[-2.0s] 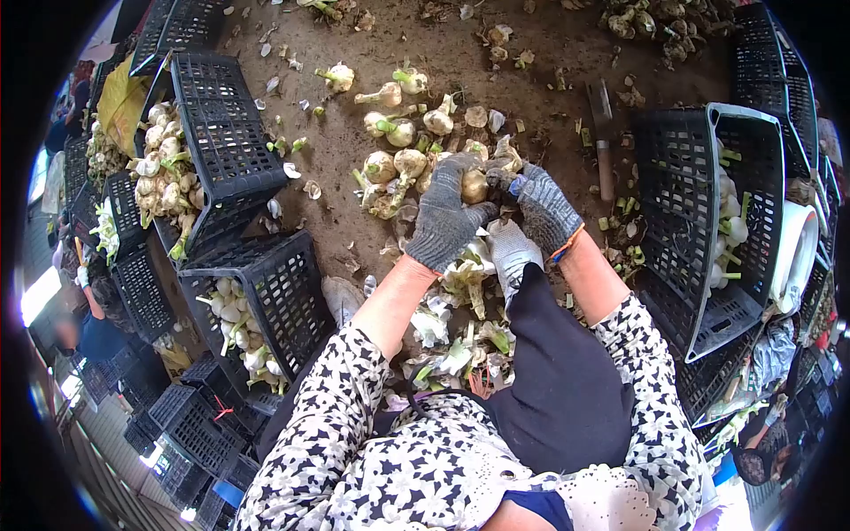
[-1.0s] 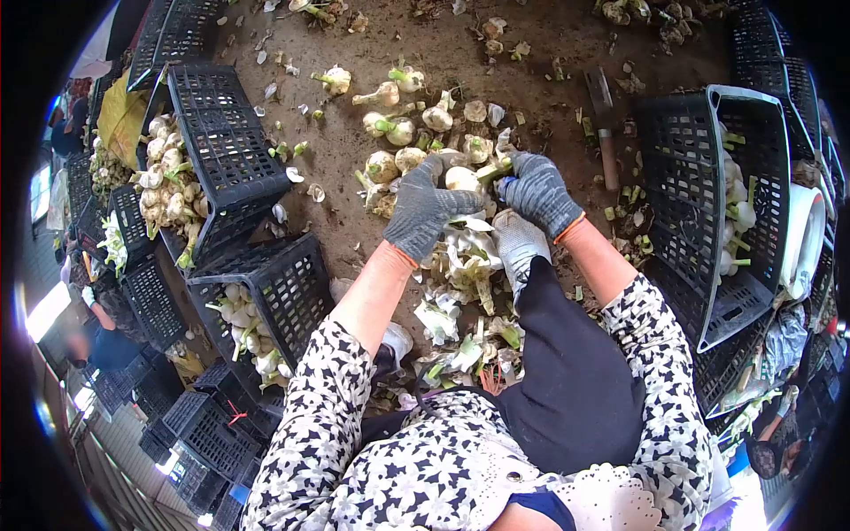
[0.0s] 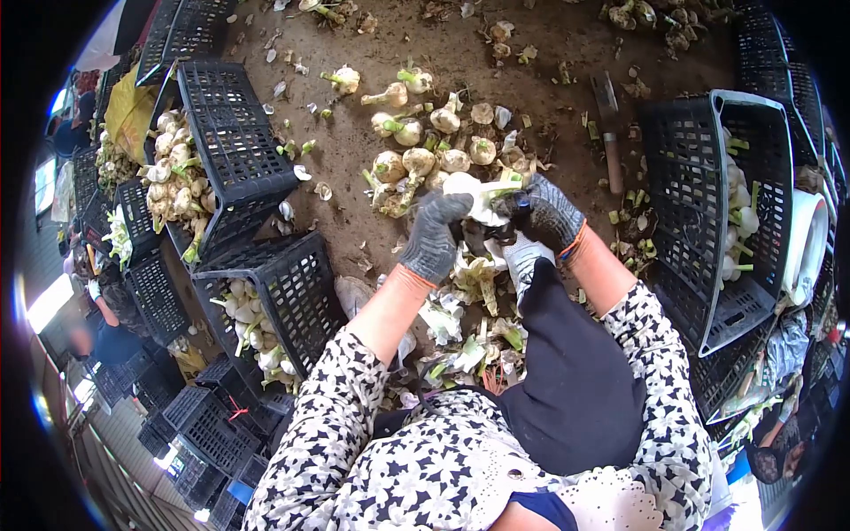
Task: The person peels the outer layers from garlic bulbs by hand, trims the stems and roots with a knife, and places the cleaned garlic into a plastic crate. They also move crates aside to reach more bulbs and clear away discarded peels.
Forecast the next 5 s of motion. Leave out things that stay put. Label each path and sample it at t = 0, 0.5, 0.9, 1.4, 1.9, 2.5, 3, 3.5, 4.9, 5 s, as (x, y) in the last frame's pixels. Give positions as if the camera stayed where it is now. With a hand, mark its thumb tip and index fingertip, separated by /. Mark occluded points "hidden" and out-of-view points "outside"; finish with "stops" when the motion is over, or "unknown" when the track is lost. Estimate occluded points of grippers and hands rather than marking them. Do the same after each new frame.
garlic bulb with stem: (465, 190) (464, 178) (484, 202) (494, 184) (479, 183) (492, 213) (509, 187) (348, 273) hidden hidden
garlic bulb with long stem: (482, 150) (482, 150) (482, 150) (482, 150) (482, 150) (482, 150) (482, 150) (482, 150) (489, 196) (485, 199)
left hand: (466, 193)/(478, 190) (484, 195)/(467, 175) (465, 181)/(469, 174) (502, 274)/(507, 283) (485, 203)/(482, 210) (472, 232)/(471, 221) (505, 281)/(503, 283) (356, 278)/(344, 271) (513, 218)/(492, 176) (512, 218)/(491, 177)
right hand: (507, 216)/(493, 207) (512, 185)/(505, 182) (499, 184)/(491, 180) (512, 166)/(506, 172) (503, 174)/(498, 180) (499, 208)/(487, 199) (517, 178)/(500, 175) (470, 211)/(468, 194) (508, 200)/(502, 188) (507, 202)/(498, 190)

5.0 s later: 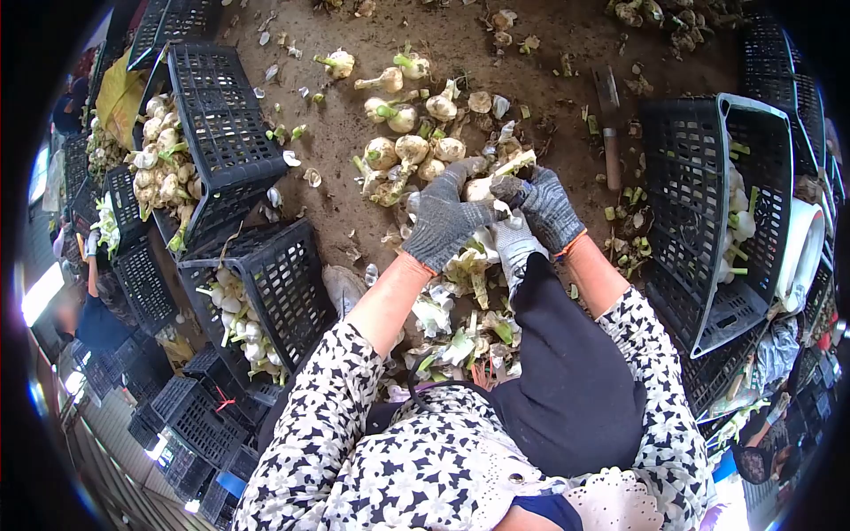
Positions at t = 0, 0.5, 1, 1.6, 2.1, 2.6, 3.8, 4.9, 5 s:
garlic bulb with long stem: (481, 190) (477, 193) (478, 190) (477, 190) (475, 190) (478, 184) (481, 181) (502, 164) (502, 165)
left hand: (508, 210)/(488, 168) (499, 213)/(481, 173) (494, 216)/(482, 169) (490, 207)/(476, 156) (491, 205)/(483, 165) (483, 186)/(475, 174) (469, 180)/(470, 183) (454, 185)/(463, 195) (475, 225)/(479, 232)
right hand: (504, 194)/(495, 181) (508, 204)/(491, 187) (508, 191)/(493, 183) (511, 209)/(495, 194) (515, 207)/(505, 196) (505, 206)/(495, 203) (503, 211)/(496, 203) (520, 161)/(509, 157) (523, 159)/(510, 156)

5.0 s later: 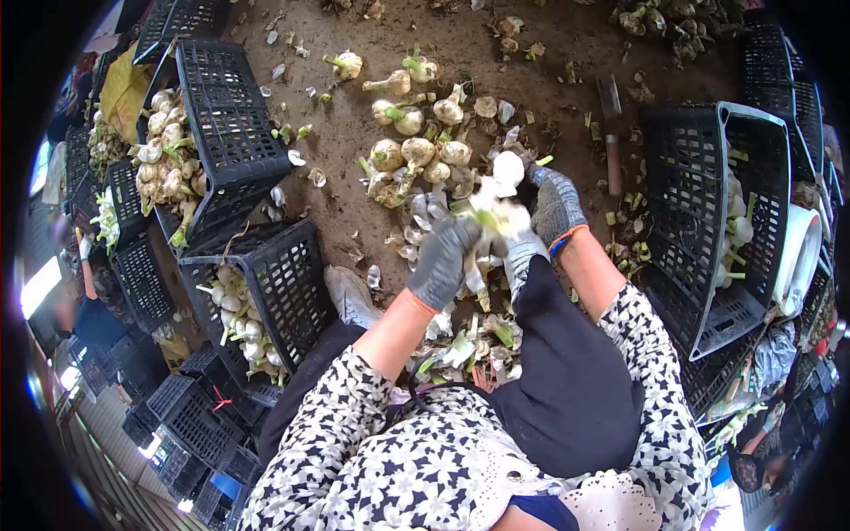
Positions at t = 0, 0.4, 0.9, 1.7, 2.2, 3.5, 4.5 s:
garlic bulb with long stem: (507, 169) (459, 202) (314, 263) hidden hidden hidden hidden
large garlic bulb with green stem: (417, 151) (417, 151) (417, 151) (362, 296) (361, 444) (348, 419) (380, 395)
left hand: (482, 226)/(486, 233) (461, 228)/(464, 198) (331, 268)/(319, 251) (362, 394)/(271, 335) (390, 508)/(336, 488) (355, 462)/(324, 437) (332, 419)/(364, 402)
right hand: (528, 163)/(516, 160) (479, 209)/(475, 211) (422, 219)/(406, 206) (338, 314)/(337, 289) (363, 495)/(355, 470) (350, 462)/(343, 450) (416, 422)/(398, 393)

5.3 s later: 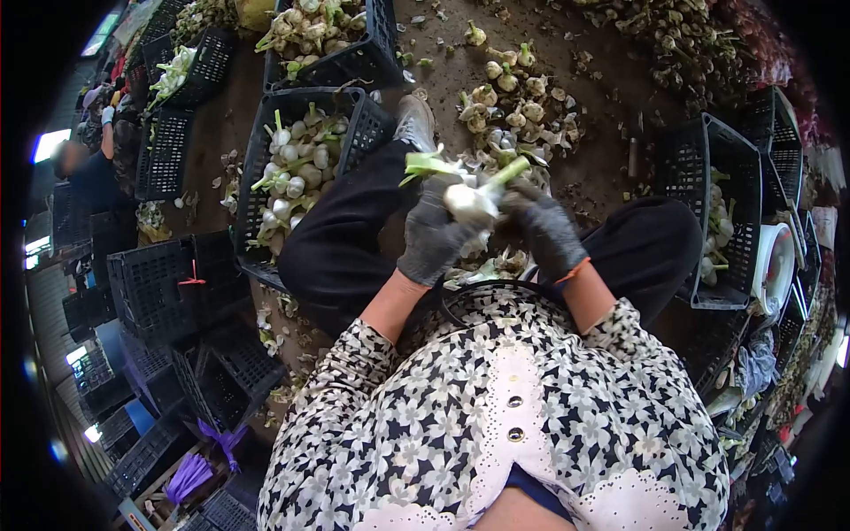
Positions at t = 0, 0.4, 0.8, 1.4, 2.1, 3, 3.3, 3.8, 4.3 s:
large garlic bulb with green stem: (469, 203) (474, 206) (503, 162) (474, 169) hidden hidden hidden hidden hidden
garlic bulb with dry stem: hidden hidden (517, 116) (517, 116) (520, 130) (471, 180) (472, 189) (470, 186) (477, 170)
left hand: (492, 215)/(470, 189) (455, 183)/(468, 178) (477, 186)/(491, 178) (490, 176)/(464, 149) (441, 143)/(438, 126) (487, 190)/(478, 152) (486, 203)/(475, 160) (477, 184)/(485, 159) (492, 166)/(479, 156)
right hand: (511, 198)/(498, 190) (490, 190)/(486, 183) (518, 156)/(512, 157) (481, 174)/(482, 162) (537, 113)/(539, 104) (491, 184)/(486, 160) (506, 197)/(489, 176) (506, 193)/(492, 181) (510, 191)/(499, 177)

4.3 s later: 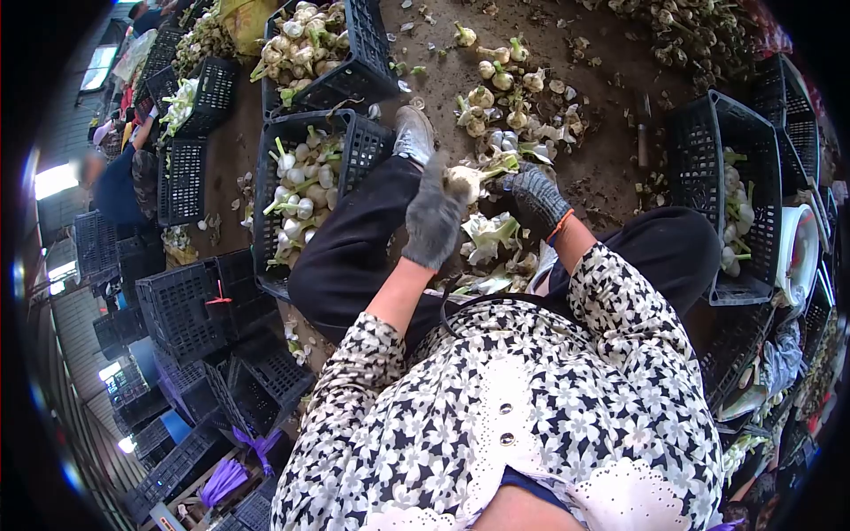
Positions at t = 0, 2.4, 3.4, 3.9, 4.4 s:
garlic bulb with dry stem: (464, 183) (481, 187) hidden hidden hidden
round garlic bulb with stem: (481, 97) (481, 97) (497, 95) (450, 161) (457, 191)
left hand: (470, 182)/(459, 171) (499, 205)/(474, 177) (444, 163)/(439, 149) (465, 175)/(442, 136) (481, 209)/(450, 168)
right hand: (497, 202)/(483, 189) (491, 185)/(477, 183) (487, 93)/(486, 92) (491, 157)/(486, 141) (487, 189)/(479, 179)

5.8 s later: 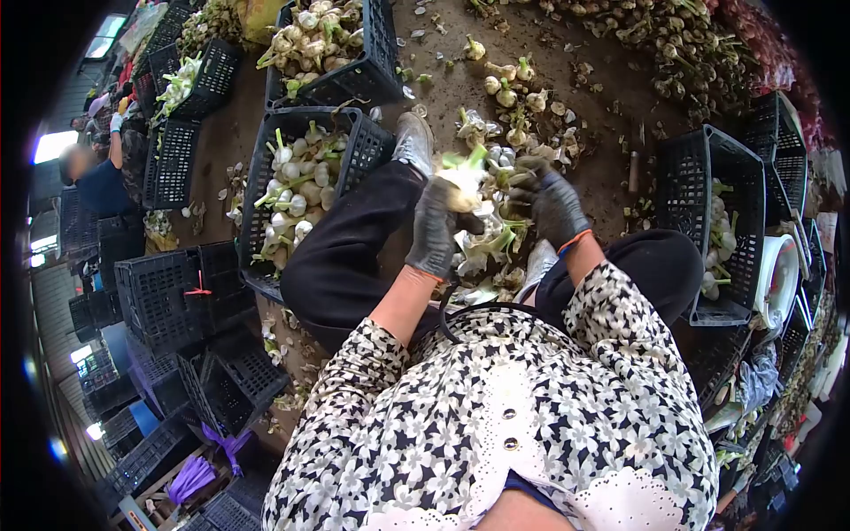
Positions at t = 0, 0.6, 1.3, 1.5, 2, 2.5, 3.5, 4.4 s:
round garlic bulb with stem: (461, 190) (494, 189) (490, 187) (473, 203) (514, 153) hidden hidden hidden
garlic bulb with green stem: (506, 97) (506, 97) (506, 97) (506, 97) (506, 97) (506, 97) (475, 177) (470, 189)
left hand: (444, 180)/(465, 178) (474, 178)/(476, 174) (447, 264)/(436, 248) (469, 217)/(457, 205) (551, 235)/(549, 234) (477, 209)/(472, 204) (481, 179)/(469, 145) (487, 211)/(467, 174)
right hand: (537, 160)/(527, 173) (507, 177)/(500, 171) (486, 189)/(479, 178) (478, 208)/(475, 193) (532, 158)/(542, 153) (656, 139)/(659, 120) (504, 165)/(490, 151) (506, 203)/(488, 189)

